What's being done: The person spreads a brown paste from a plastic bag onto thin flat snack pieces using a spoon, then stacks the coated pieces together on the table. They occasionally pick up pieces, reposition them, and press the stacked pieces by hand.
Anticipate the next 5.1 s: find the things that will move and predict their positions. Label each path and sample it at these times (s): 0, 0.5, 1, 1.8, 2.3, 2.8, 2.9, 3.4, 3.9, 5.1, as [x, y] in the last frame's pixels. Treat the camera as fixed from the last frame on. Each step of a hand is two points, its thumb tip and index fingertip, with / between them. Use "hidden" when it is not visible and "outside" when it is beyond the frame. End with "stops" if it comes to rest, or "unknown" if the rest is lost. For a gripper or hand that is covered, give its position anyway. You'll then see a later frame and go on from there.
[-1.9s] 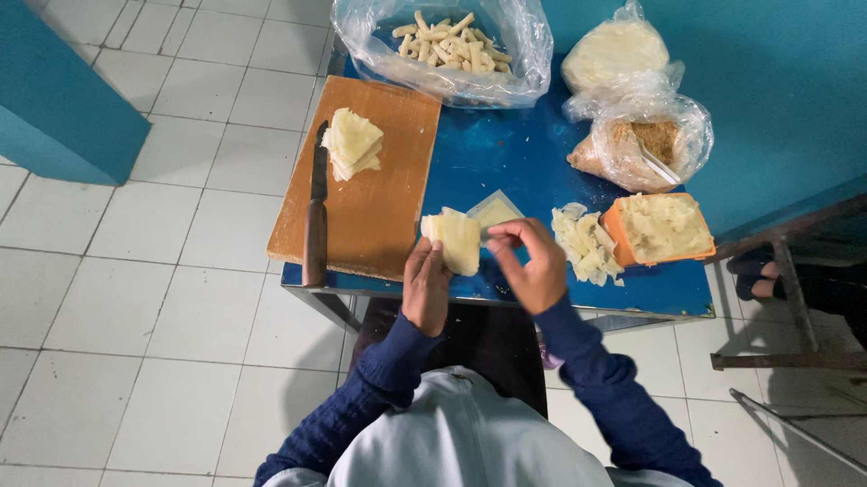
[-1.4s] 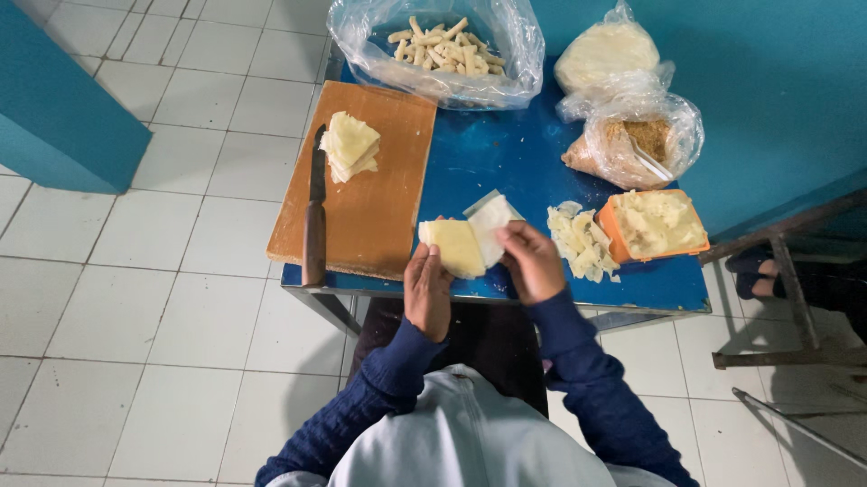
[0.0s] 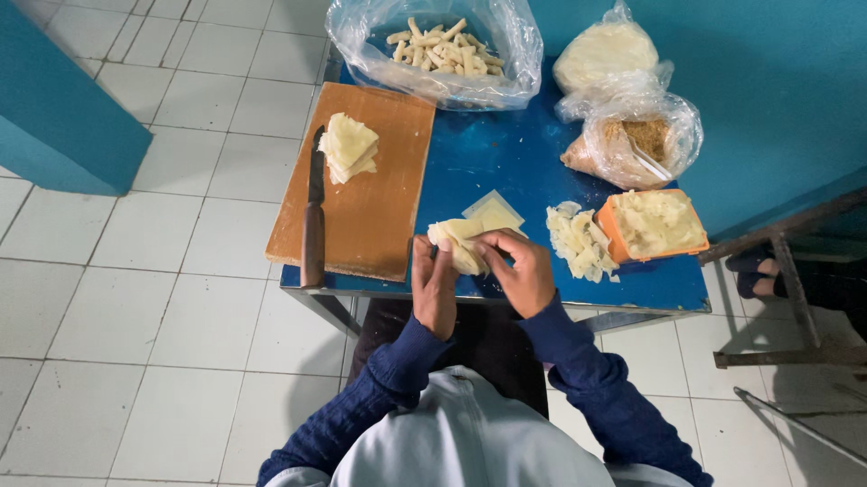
stack of pale yellow wrappers: [457, 246] [462, 253] [436, 247] [423, 244] [421, 246] [427, 248] [429, 250] [462, 264] [465, 259] [415, 237]
thin translucent wrapper sheet: [466, 233] [473, 241] [529, 214] [508, 232] [523, 209] [495, 241] [494, 241] [495, 233] stops
thin translucent wrapper sheet: hidden hidden hidden hidden hidden hidden hidden [478, 257] [497, 254] [522, 221]
left hand: [447, 245]/[447, 243] [464, 253]/[453, 246] [427, 242]/[421, 234] [415, 240]/[408, 228] [414, 242]/[405, 231] [420, 245]/[411, 240] [423, 247]/[414, 240] [465, 257]/[454, 251] [481, 258]/[462, 249] [421, 232]/[400, 221]
right hand: [477, 248]/[476, 242] [492, 250]/[486, 252] [535, 223]/[534, 221] [521, 224]/[518, 225] [533, 211]/[532, 209] [500, 265]/[496, 256] [499, 266]/[494, 256] [489, 261]/[491, 257] [512, 257]/[505, 255] [530, 235]/[526, 229]

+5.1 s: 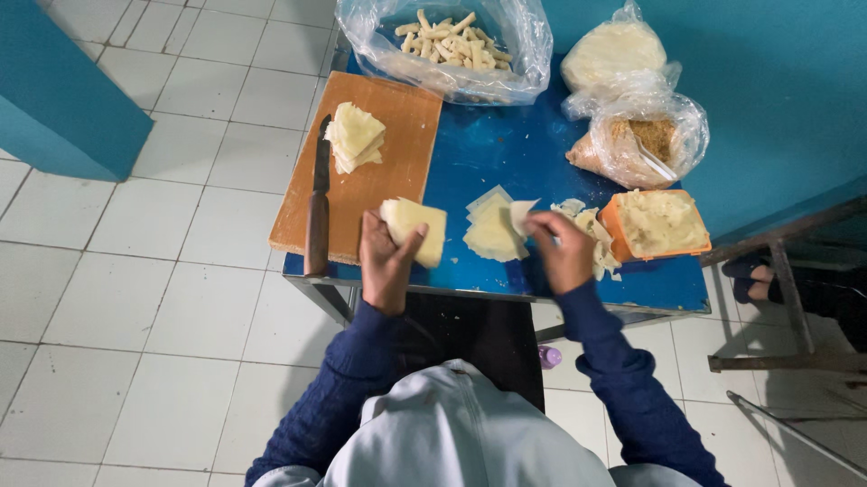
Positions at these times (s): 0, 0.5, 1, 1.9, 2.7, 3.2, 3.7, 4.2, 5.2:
stack of pale yellow wrappers: [416, 229] [422, 225] [460, 242] [473, 253] [480, 266] [476, 263] [458, 257] [423, 244] [467, 272]
thin translucent wrapper sheet: [523, 216] [494, 243] [500, 243] [510, 243] hidden hidden hidden hidden hidden
pale wrapper piece: hidden hidden [471, 237] [579, 220] [588, 234] stops
thin translucent wrapper sheet: hidden hidden hidden hidden [487, 256] [484, 251] [509, 252] [495, 247] [494, 245]
left hand: [422, 224]/[402, 212] [392, 220]/[401, 209] [439, 237]/[448, 232] [445, 237]/[454, 246] [492, 262]/[475, 250] [487, 263]/[474, 248] [451, 252]/[444, 243] [417, 243]/[405, 237] [469, 257]/[460, 255]
right hand: [531, 231]/[527, 225] [505, 267]/[495, 254] [472, 254]/[475, 240] [592, 224]/[587, 215] [500, 261]/[492, 258] [499, 263]/[493, 251] [537, 251]/[532, 243] [501, 267]/[486, 253] [493, 264]/[490, 261]

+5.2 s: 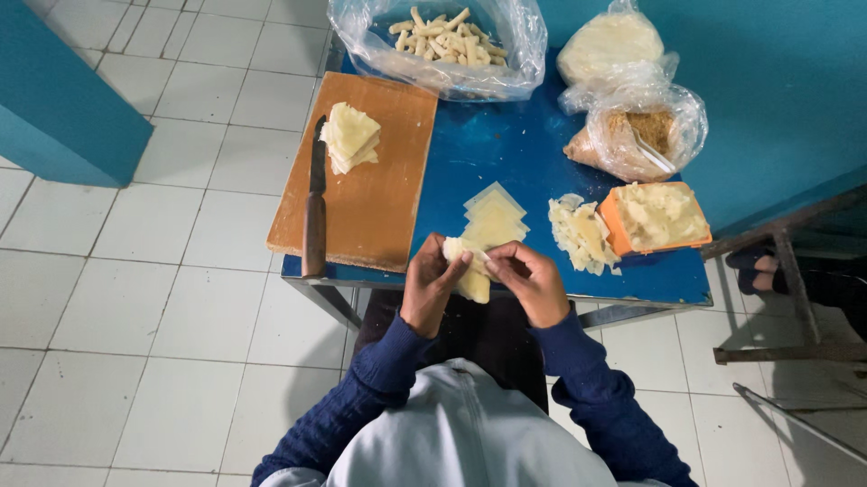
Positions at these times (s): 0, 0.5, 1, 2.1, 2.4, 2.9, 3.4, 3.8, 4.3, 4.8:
stack of pale yellow wrappers: [466, 269] [439, 250] [373, 214] stops
thin pale snack wrapper: [475, 256] [513, 248] [494, 253] [500, 260] stops
left hand: [469, 254]/[460, 253] [420, 243]/[416, 229] [377, 205]/[350, 171] [485, 304]/[488, 263] [485, 300]/[485, 258] [491, 300]/[480, 250] [493, 287]/[483, 257] [503, 296]/[483, 262] stops
right hand: [493, 261]/[490, 259] [540, 238]/[537, 234] [506, 280]/[496, 269] [623, 260]/[638, 250] [604, 261]/[611, 234] [535, 266]/[505, 235] [532, 261]/[491, 236] [545, 245]/[513, 217] [543, 237]/[506, 209] [537, 227]/[492, 204]

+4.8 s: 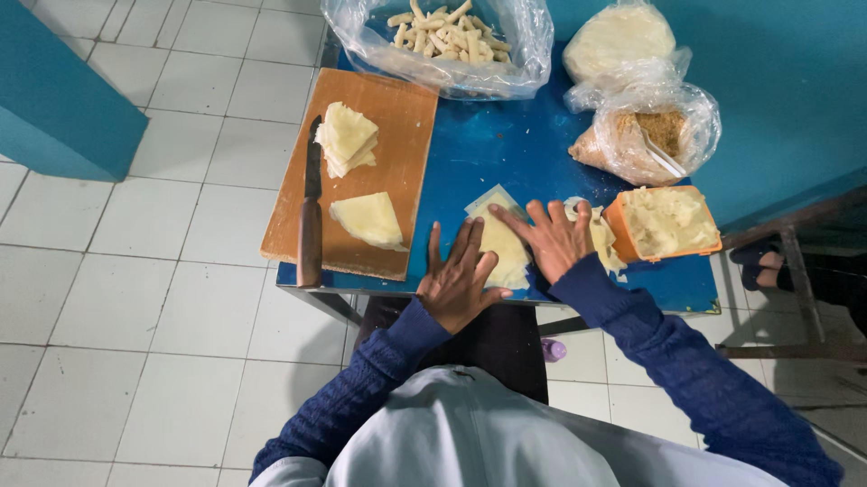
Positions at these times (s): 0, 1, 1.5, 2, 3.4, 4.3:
white plastic spoon: [665, 160] [665, 160] [665, 160] [665, 160] [686, 150] [627, 196]
left hand: [510, 294]/[484, 267] [510, 292]/[485, 265] [495, 294]/[482, 258] [482, 278]/[475, 254] [475, 275]/[476, 265] [472, 271]/[473, 250]
right hand: [540, 227]/[494, 204] [532, 214]/[491, 188] [543, 265]/[497, 235] [651, 204]/[650, 191] [711, 160]/[709, 155] [657, 216]/[648, 207]

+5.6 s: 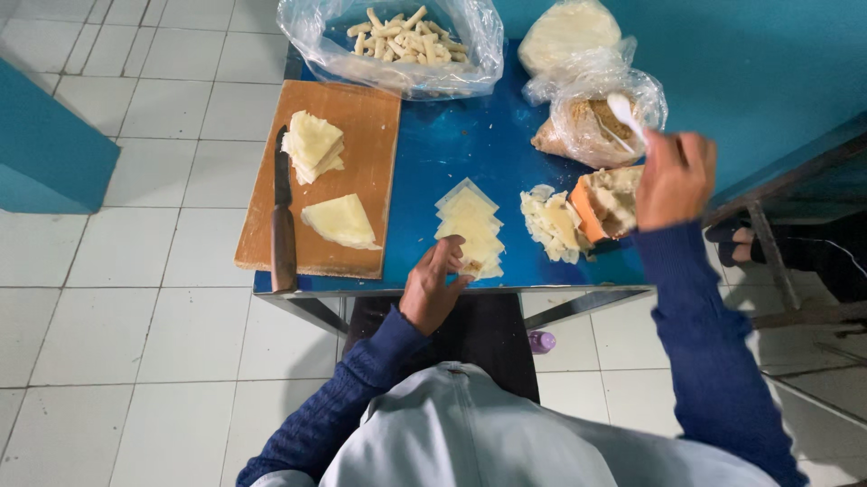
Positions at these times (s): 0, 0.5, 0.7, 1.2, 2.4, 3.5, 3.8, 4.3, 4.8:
white plastic spoon: [629, 118] [618, 134] stops
thin pale snack wrapper: [475, 260] [480, 262] [481, 260] [475, 264] [472, 263] [468, 249] [473, 235] [471, 87] hidden
left hand: [467, 278]/[463, 243] [477, 292]/[480, 251] [486, 292]/[490, 256] [479, 293]/[473, 252] [470, 270]/[467, 262] [462, 261]/[455, 243] [459, 262]/[444, 243] [459, 262]/[448, 250] [454, 262]/[457, 256]
right hand: [648, 148]/[646, 140] [507, 281]/[513, 267] [506, 269]/[511, 265] [493, 274]/[493, 255] [482, 268]/[481, 259] [495, 259]/[474, 231] [493, 239]/[468, 198] [493, 91]/[501, 52] [620, 140]/[628, 133]

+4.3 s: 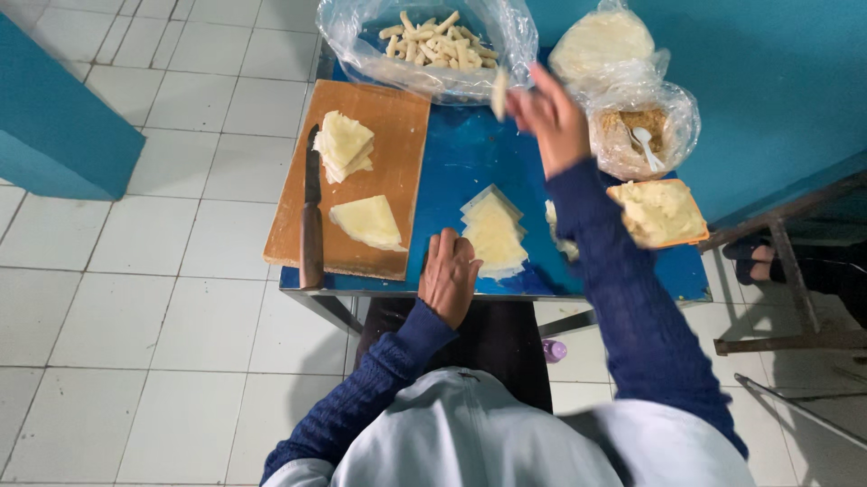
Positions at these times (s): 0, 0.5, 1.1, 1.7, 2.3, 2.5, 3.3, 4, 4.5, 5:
white plastic spoon: [646, 147] [644, 142] [655, 144] [663, 145] [519, 257] [512, 263] [657, 140] [642, 139] stops
left hand: [478, 266]/[468, 254] [473, 266]/[476, 260] [472, 263]/[474, 247] [470, 262]/[471, 245] [473, 259]/[472, 242] [476, 257]/[473, 238] [480, 274]/[486, 248] [494, 284]/[500, 248] [491, 285]/[489, 251] [484, 256]/[485, 250]
right hand: [521, 100]/[532, 62] [643, 153]/[651, 147] [671, 142]/[672, 145] [685, 157]/[688, 161] [550, 271]/[553, 270] [544, 278]/[541, 278] [667, 147]/[664, 143] [517, 267]/[522, 265] [507, 271]/[506, 262] [504, 254]/[506, 251]

